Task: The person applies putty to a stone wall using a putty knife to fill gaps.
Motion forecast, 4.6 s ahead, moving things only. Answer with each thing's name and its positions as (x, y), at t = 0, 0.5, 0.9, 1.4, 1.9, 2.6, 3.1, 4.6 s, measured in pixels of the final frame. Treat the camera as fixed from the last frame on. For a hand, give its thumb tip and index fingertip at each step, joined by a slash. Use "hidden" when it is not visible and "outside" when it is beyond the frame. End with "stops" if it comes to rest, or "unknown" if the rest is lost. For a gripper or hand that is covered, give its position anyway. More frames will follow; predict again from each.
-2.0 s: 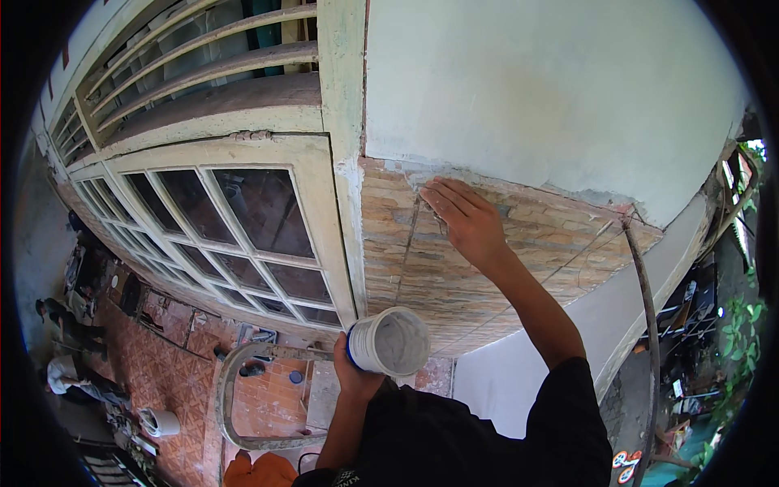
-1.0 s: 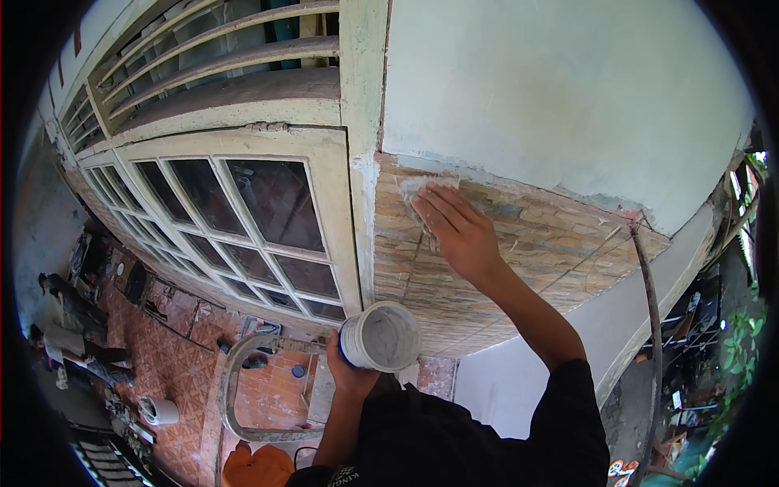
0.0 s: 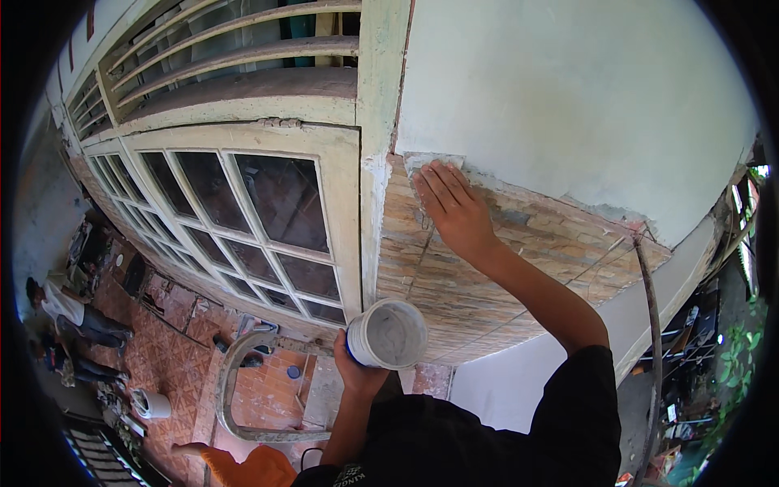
white putty tub with blue base: (387, 335) (391, 332) (393, 333) (393, 328) (392, 336) (409, 323) (418, 328) (369, 312)
putty knife: (426, 170) (522, 211) (448, 177) (508, 262) (418, 342) (428, 348) (436, 340) (425, 266)
left hand: (339, 332)/(370, 312) (346, 327)/(378, 310) (348, 327)/(380, 311) (348, 320)/(379, 305) (340, 311)/(374, 298) (360, 301)/(395, 303) (373, 300)/(406, 304) (324, 317)/(354, 307)
right hand: (435, 200)/(421, 177) (524, 234)/(520, 213) (451, 210)/(444, 186) (521, 281)/(515, 259) (443, 356)/(428, 343) (442, 348)/(423, 344) (444, 339)/(427, 336) (445, 265)/(432, 262)

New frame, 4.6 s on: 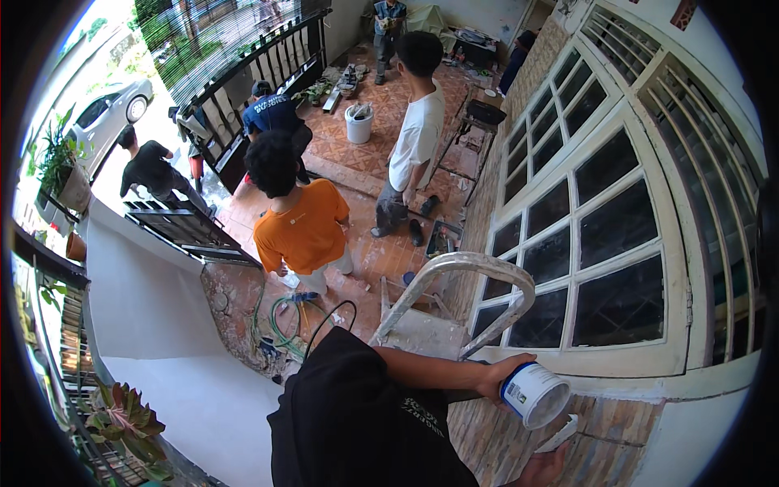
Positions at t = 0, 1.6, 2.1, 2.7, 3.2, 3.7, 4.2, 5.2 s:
white putty tub with blue base: (536, 394) (510, 411) (506, 414) (517, 416) (513, 416) (517, 419) (514, 427) (509, 432)
putty knife: (559, 435) (618, 486) outside outside outside (616, 485) outside outside
left hand: (535, 355)/(538, 380) (521, 378)/(527, 400) (518, 379)/(523, 404) (529, 385)/(531, 408) (524, 385)/(527, 408) (528, 390)/(531, 411) (528, 396)/(529, 419) (523, 403)/(523, 424)
right hand: (558, 451)/(560, 439) outside/(614, 484) outside outside outside outside/(614, 485) outside outside

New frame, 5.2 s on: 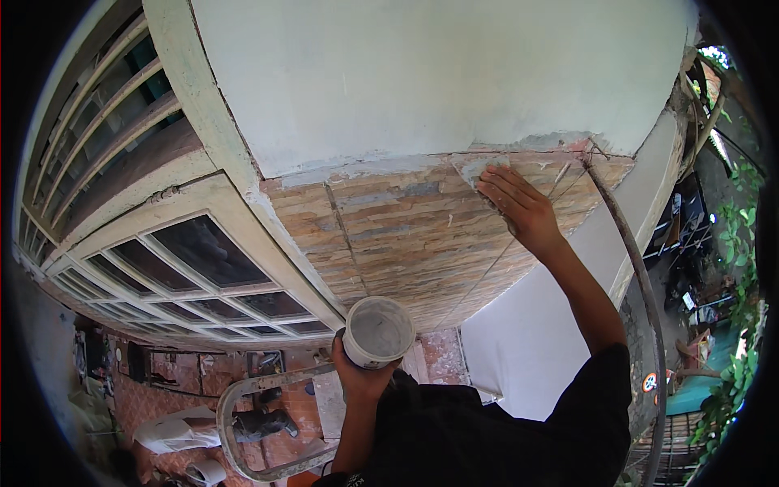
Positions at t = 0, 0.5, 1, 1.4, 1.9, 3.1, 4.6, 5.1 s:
white putty tub with blue base: (377, 332) (371, 337) (364, 343) (353, 345) (357, 342) (354, 356) (366, 341) (359, 343)
putty knife: (478, 174) (398, 170) (399, 234) (374, 190) (359, 191) (364, 357) (300, 185) (332, 196)
left hand: (339, 339)/(364, 319) (332, 343)/(357, 322) (325, 350)/(350, 326) (316, 356)/(338, 330) (321, 351)/(344, 327) (296, 348)/(327, 326) (323, 351)/(348, 325) (319, 352)/(343, 327)
right hand: (493, 203)/(479, 186) (411, 201)/(394, 182) (417, 253)/(397, 239) (392, 225)/(374, 207) (377, 224)/(359, 203) (380, 370)/(366, 361) (333, 200)/(301, 192) (357, 223)/(328, 208)

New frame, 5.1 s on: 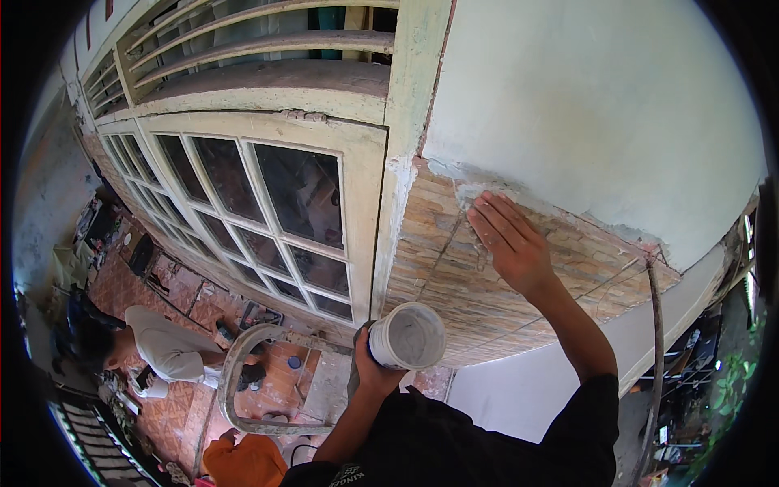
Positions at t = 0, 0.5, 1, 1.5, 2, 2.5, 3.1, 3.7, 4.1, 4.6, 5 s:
white putty tub with blue base: (407, 337) (404, 339) (401, 343) (379, 341) (391, 336) (395, 334) (405, 339) (405, 337) (417, 330) (428, 334) (431, 326)
putty knife: (475, 200) (471, 187) (525, 226) (437, 177) (441, 177) (519, 207) (515, 214) (579, 238) (462, 364) (442, 353) (444, 340)
left hand: (365, 330)/(398, 317) (362, 333)/(395, 321) (360, 338)/(392, 325) (340, 344)/(366, 327) (349, 338)/(379, 323) (355, 333)/(384, 321) (363, 335)/(393, 325) (366, 328)/(396, 319) (369, 307)/(402, 300) (384, 307)/(417, 312) (390, 303)/(423, 308)
right hand: (481, 231)/(470, 208) (482, 218)/(470, 194) (527, 252)/(519, 232) (448, 207)/(433, 182) (451, 209)/(436, 183) (522, 236)/(518, 210) (520, 247)/(517, 223) (580, 266)/(579, 244) (485, 368)/(470, 354) (449, 353)/(428, 348) (447, 339)/(434, 336)

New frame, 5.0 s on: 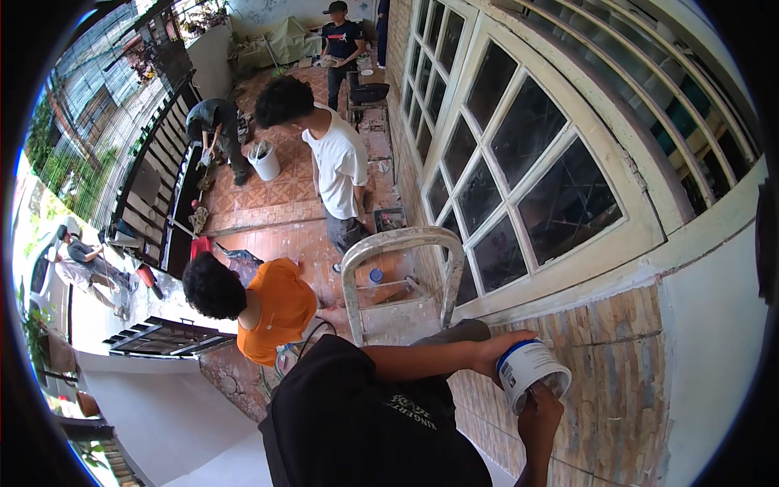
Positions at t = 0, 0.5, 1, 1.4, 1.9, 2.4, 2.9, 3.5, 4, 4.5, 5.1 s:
white putty tub with blue base: (533, 375) (532, 378) (540, 370) (558, 376) (568, 381) (583, 380) (575, 381) (542, 371) (524, 378) (522, 374) (519, 353)
putty knife: (533, 392) (560, 401) (579, 407) (601, 422) (614, 418) (622, 422) (641, 436) (630, 419) (655, 414) (651, 416) hidden
left hand: (536, 331)/(542, 359) (535, 336)/(538, 363) (540, 334)/(554, 359) (558, 345)/(571, 370) (565, 346)/(578, 368) (579, 348)/(593, 374) (574, 344)/(586, 367) (537, 338)/(550, 361) (519, 342)/(531, 365) (515, 341)/(527, 361) (498, 316)/(521, 340)
right hand: (534, 393)/(533, 382) (554, 406)/(556, 398) (589, 416)/(593, 404) (608, 433)/(612, 422) (604, 436)/(618, 429) (599, 434)/(609, 430) (640, 451)/(651, 448) (632, 433)/(636, 426) (636, 421)/(647, 411) (632, 448)/(648, 423) (599, 315)/(608, 299)

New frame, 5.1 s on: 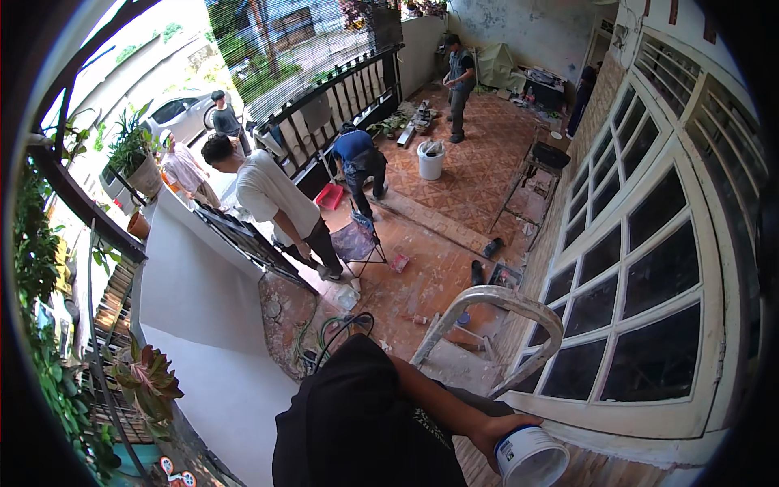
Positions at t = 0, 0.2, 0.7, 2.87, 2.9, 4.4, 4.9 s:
white putty tub with blue base: (531, 458) (538, 458) (539, 443) (537, 407) (538, 411) (549, 437) (553, 475)
putty knife: hidden hidden hidden (554, 441) (555, 444) outside outside
left hand: (541, 417)/(540, 449) (546, 419)/(546, 448) (542, 400)/(547, 426) (553, 354)/(569, 380) (554, 357)/(569, 383) (565, 402)/(568, 435) (572, 435)/(576, 467)
right hand: (608, 470)/(624, 462) (594, 486)/(613, 482) outside (540, 466)/(561, 451) (537, 467)/(561, 451) outside outside

